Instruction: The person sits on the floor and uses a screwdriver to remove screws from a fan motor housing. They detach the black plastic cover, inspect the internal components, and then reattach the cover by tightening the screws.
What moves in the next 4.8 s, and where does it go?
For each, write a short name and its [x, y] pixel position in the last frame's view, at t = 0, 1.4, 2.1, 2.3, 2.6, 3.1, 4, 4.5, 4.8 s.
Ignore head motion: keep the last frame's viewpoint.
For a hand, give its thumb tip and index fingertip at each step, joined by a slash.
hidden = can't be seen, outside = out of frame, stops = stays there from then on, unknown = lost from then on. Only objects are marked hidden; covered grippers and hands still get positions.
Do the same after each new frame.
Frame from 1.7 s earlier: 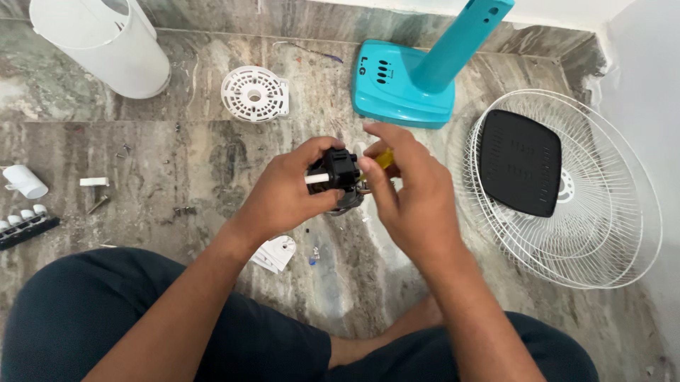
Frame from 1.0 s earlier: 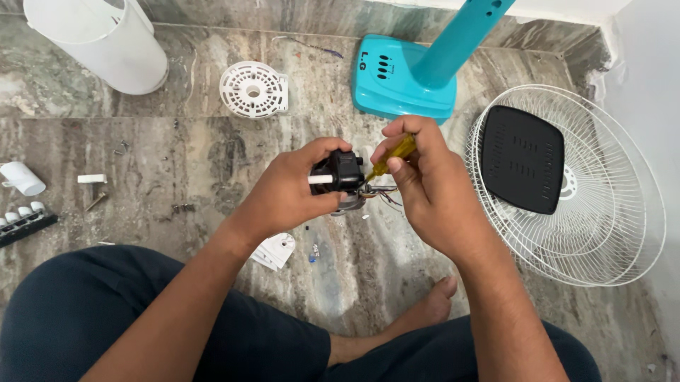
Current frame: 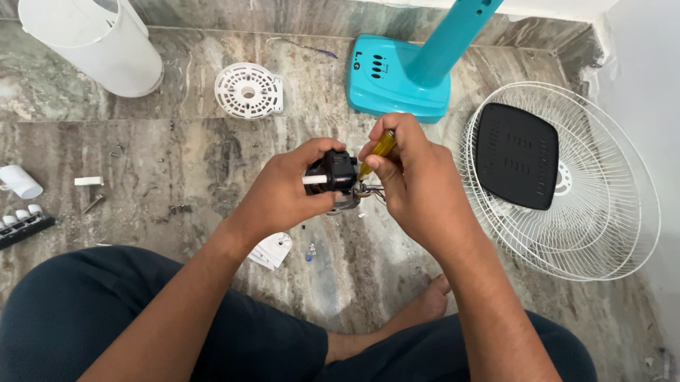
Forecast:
fan motor with black gearbox cover: [338, 184] [332, 176] [339, 168] [338, 172] [338, 187] [344, 197] stops
yellow screwdriver: [373, 157] [377, 178] [375, 165] [376, 167] [373, 175] [379, 178] [393, 166] stops
left hand: [338, 199]/[342, 151] [335, 189]/[330, 141] [328, 167]/[338, 122] [317, 164]/[335, 133] [325, 167]/[331, 149] [333, 179]/[332, 164] [338, 183]/[337, 167] [342, 189]/[339, 167] [341, 191]/[335, 167]
right hand: [369, 158]/[378, 135] [346, 203]/[352, 150] [346, 179]/[369, 133] [346, 181]/[363, 133] [352, 191]/[356, 147] [363, 190]/[352, 161] [366, 174]/[368, 161] [368, 175]/[373, 166] [367, 173]/[373, 170]

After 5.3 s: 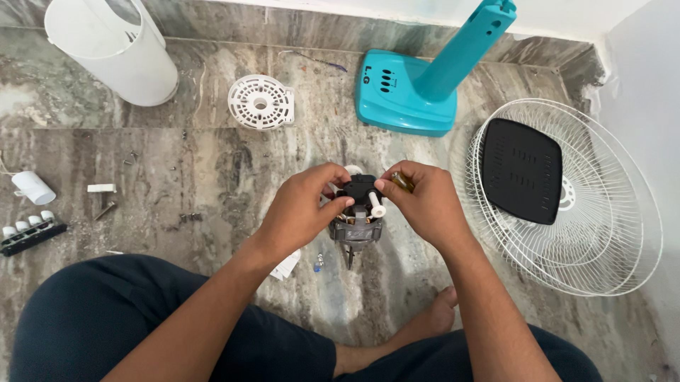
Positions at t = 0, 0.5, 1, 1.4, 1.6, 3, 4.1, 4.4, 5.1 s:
fan motor with black gearbox cover: [356, 212] [354, 211] [339, 227] [342, 223] [343, 222] [335, 219] stops
yellow screwdriver: [403, 181] [404, 182] [362, 210] [370, 204] [377, 201] [372, 202] [396, 190] [385, 194] [384, 194]
left hand: [352, 202]/[346, 180] [349, 197]/[343, 177] [324, 201]/[325, 194] [311, 200]/[327, 186] [302, 203]/[323, 189] [267, 224]/[272, 215] [294, 189]/[291, 188] [325, 188]/[326, 186] [340, 203]/[353, 194]
right hand: [377, 184]/[385, 186] [376, 184]/[384, 170] [346, 222]/[352, 205] [352, 211]/[353, 194] [360, 205]/[360, 189] [346, 204]/[346, 198] [369, 191]/[371, 185] [354, 201]/[352, 189] [358, 195]/[359, 195]

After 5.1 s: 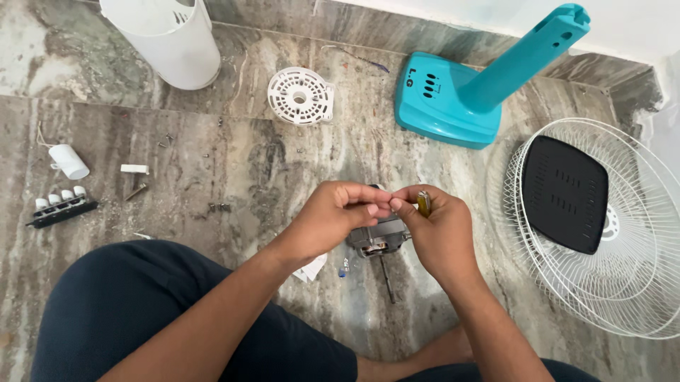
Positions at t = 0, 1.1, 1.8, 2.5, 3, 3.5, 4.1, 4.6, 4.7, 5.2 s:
fan motor with black gearbox cover: [375, 228] [379, 220] [388, 227] [384, 219] [381, 221] [383, 222] [390, 227] [390, 231] stops
yellow screwdriver: [423, 204] [421, 221] [432, 218] [427, 215] [421, 240] [423, 210] [433, 197] [432, 191] [431, 190] [411, 193]
left hand: [377, 209]/[391, 200] [354, 215]/[371, 183] [374, 211]/[383, 193] [372, 201]/[374, 183] [379, 200]/[383, 180] [387, 203]/[388, 187] [391, 204]/[391, 181] [392, 204]/[395, 186] [393, 204]/[396, 187] [398, 204]/[400, 192]
right hand: [396, 202]/[395, 202] [401, 221]/[397, 226] [412, 210]/[406, 218] [410, 206]/[401, 212] [406, 212]/[395, 212] [408, 213]/[399, 212] [406, 200]/[409, 197] [404, 196]/[403, 195] [402, 196]/[401, 193] [401, 197]/[401, 189]

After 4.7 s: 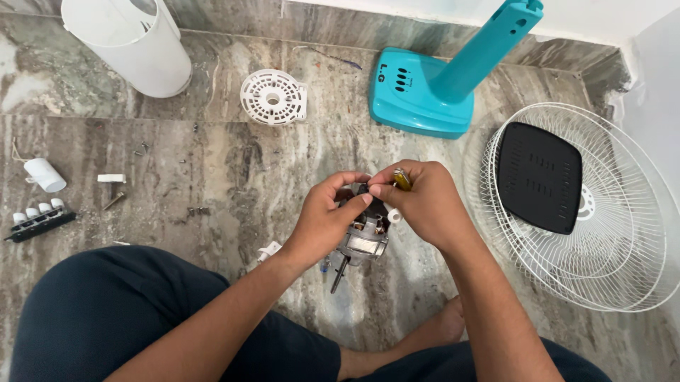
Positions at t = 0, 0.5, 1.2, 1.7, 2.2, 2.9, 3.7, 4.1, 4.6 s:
fan motor with black gearbox cover: [364, 224] [364, 229] [365, 220] [358, 220] [358, 219] [362, 226] [366, 230] [366, 243] [368, 255]
yellow screwdriver: [403, 180] [382, 184] [446, 173] [400, 193] [420, 181] [389, 174] [395, 172] [406, 203] [413, 217]
small metal screw: [368, 188] hidden hidden hidden hidden hidden hidden hidden [329, 181]
left hand: [367, 197]/[370, 180] [372, 196]/[374, 184] [368, 197]/[372, 179] [360, 189]/[364, 175] [360, 189]/[365, 174] [370, 198]/[374, 182] [374, 206]/[371, 179] [377, 224]/[371, 172] [316, 190]/[322, 172]
right hand: [374, 188]/[374, 185] [373, 189]/[373, 181] [433, 136]/[423, 149] [389, 183]/[391, 181] [410, 168]/[403, 163] [377, 190]/[378, 168] [372, 207]/[387, 176] [390, 222]/[392, 203] [404, 244]/[400, 217]

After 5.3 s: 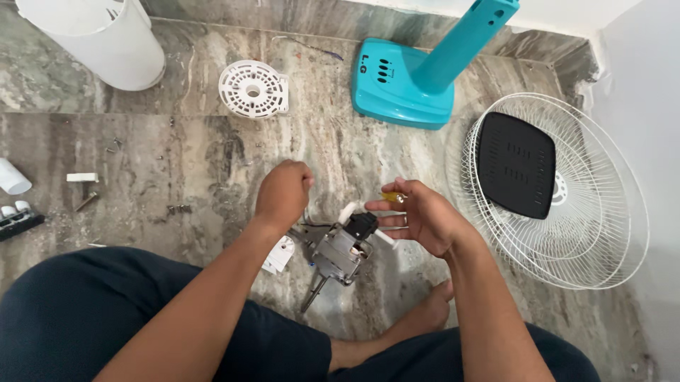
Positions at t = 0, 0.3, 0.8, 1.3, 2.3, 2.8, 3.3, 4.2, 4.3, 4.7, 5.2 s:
fan motor with black gearbox cover: [342, 250] [342, 250] [342, 250] [343, 246] [342, 200] [337, 199] [340, 205] [331, 213] [328, 212] [331, 209] [342, 198]
yellow screwdriver: [392, 196] [385, 188] [386, 192] [386, 190] [400, 162] [408, 150] [395, 148] [348, 161] [346, 160] [350, 155] [396, 147]
small metal screw: [334, 187] [345, 194] [365, 206] [366, 203] hidden hidden [359, 168] hidden hidden hidden [338, 163]
left hand: [311, 178]/[310, 179] [358, 196]/[355, 192] [364, 208]/[363, 203] [361, 232]/[345, 193] [336, 180]/[326, 142] [334, 176]/[338, 156] [342, 183]/[345, 160] [338, 177]/[344, 155] stops
right hand: [399, 182]/[384, 192] [379, 205]/[378, 187] [371, 203]/[378, 189] [373, 199]/[380, 187] [380, 170]/[390, 152] [380, 163]/[400, 139] [368, 166]/[384, 139] [352, 174]/[345, 154] [347, 172]/[341, 155] [348, 174]/[344, 154] [375, 140]/[375, 128]

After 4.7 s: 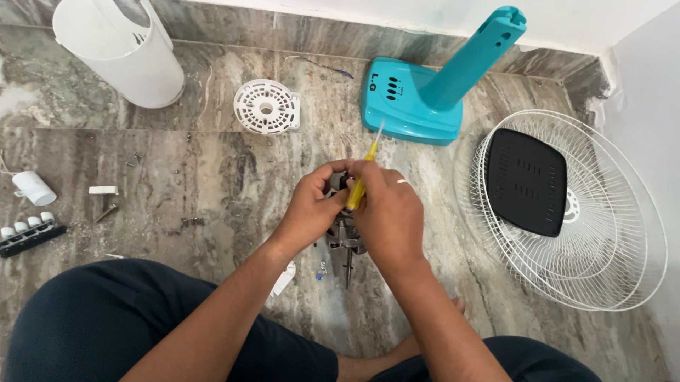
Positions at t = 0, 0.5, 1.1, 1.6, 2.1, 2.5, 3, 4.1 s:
fan motor with black gearbox cover: [344, 223] [355, 213] [345, 207] [343, 208] [345, 208] [348, 209] [349, 204] [353, 208]
yellow screwdriver: [364, 171] [409, 164] [375, 183] stops
small metal screw: hidden [352, 178] [341, 168] [340, 167] [341, 167] [344, 168] [336, 164] [339, 170]
left hand: [354, 188]/[357, 168] [355, 191]/[357, 168] [345, 182]/[349, 162] [345, 179]/[350, 160] [347, 180]/[348, 161] [352, 184]/[351, 161] [343, 178]/[343, 159] [348, 182]/[348, 161]
right hand: [362, 189]/[358, 170] [389, 156]/[389, 145] [371, 187]/[379, 176] [368, 196]/[375, 178] [354, 181]/[378, 176] [365, 187]/[369, 177] [366, 174]/[377, 177] [373, 188]/[377, 172]

